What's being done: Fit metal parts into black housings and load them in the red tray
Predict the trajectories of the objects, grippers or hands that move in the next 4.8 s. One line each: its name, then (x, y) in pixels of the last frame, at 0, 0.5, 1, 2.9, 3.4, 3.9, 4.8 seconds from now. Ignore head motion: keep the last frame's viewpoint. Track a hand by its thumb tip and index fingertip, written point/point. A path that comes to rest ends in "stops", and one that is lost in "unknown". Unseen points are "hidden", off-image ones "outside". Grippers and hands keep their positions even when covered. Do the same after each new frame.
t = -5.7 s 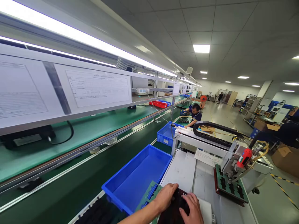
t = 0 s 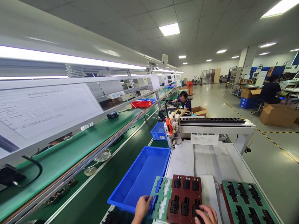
green slotted cover plate: hidden (173, 188) (215, 174) stops
green slotted cover plate: (248, 202) (248, 202) (248, 202) (271, 217) outside outside outside

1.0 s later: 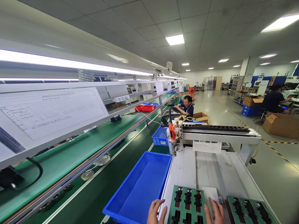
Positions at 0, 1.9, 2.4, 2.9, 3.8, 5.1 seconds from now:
green slotted cover plate: (250, 212) outside outside outside outside outside
strip of sticker labels: hidden hidden hidden hidden (220, 216) outside
black plastic housing: (238, 208) (238, 208) (238, 208) (238, 208) hidden outside

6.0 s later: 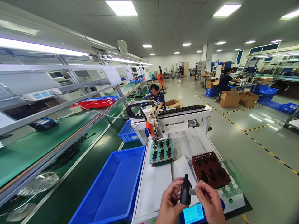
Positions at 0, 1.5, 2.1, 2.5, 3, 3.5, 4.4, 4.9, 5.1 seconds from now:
strip of sticker labels: hidden hidden (188, 177) (183, 171) (186, 170) (186, 173) stops
left hand: (188, 206)/(182, 183) outside/(197, 198) (183, 177)/(183, 175) (182, 169)/(182, 170) (184, 166)/(184, 171) (185, 167)/(184, 173) (185, 168)/(183, 174) (190, 174)/(189, 175) (189, 175)/(188, 175)

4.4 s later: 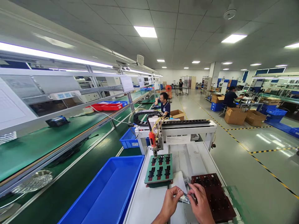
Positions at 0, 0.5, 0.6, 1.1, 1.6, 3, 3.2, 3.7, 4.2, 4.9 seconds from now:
strip of sticker labels: (184, 197) (184, 196) (183, 198) (189, 204) hidden hidden hidden hidden hidden hidden
black plastic housing: (215, 203) (215, 203) (215, 203) (216, 204) (218, 204) (184, 208) (184, 209) (183, 211) (185, 215) (180, 211)
left hand: (184, 190)/(181, 198) (189, 199)/(187, 199) (188, 200)/(187, 199) (186, 213)/(187, 202) outside/(192, 209) outside/(184, 201) outside/(184, 201) outside/(184, 203) outside/(183, 205) outside/(178, 194)
right hand: (190, 194)/(188, 185) (190, 194)/(187, 183) (188, 199)/(183, 189) (206, 205)/(210, 195) (215, 198)/(223, 186) (192, 210)/(203, 183) (191, 208)/(202, 183) (192, 210)/(200, 185) (190, 217)/(208, 194) (221, 196)/(232, 186)

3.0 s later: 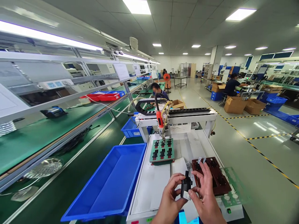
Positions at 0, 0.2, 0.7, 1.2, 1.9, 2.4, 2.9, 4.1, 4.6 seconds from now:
black plastic housing: (186, 186) (186, 186) (186, 188) (187, 191) (183, 188) (181, 192) (175, 200) (170, 195) (165, 192)
black plastic housing: (221, 180) (221, 180) (221, 180) (221, 180) (222, 179) (204, 189) (187, 196) (181, 188) (174, 186)
left hand: (189, 199)/(186, 180) (189, 199)/(186, 180) (189, 198)/(186, 182) (189, 207)/(185, 184) (188, 205)/(181, 174) (187, 202)/(182, 190) (186, 211)/(181, 186) (181, 200)/(177, 181) (172, 191)/(174, 177)
right hand: (194, 187)/(203, 165) (193, 186)/(202, 165) (193, 187)/(201, 167) (191, 193)/(208, 174) (219, 176)/(229, 168) (207, 169)/(221, 157) (197, 183)/(205, 169) (186, 193)/(200, 174) (194, 168)/(199, 159)

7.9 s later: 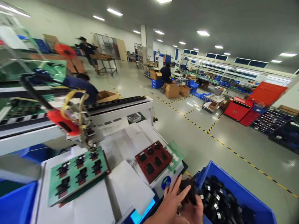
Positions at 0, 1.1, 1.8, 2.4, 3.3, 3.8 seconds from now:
strip of sticker labels: hidden (138, 188) (125, 176) (126, 174) stops

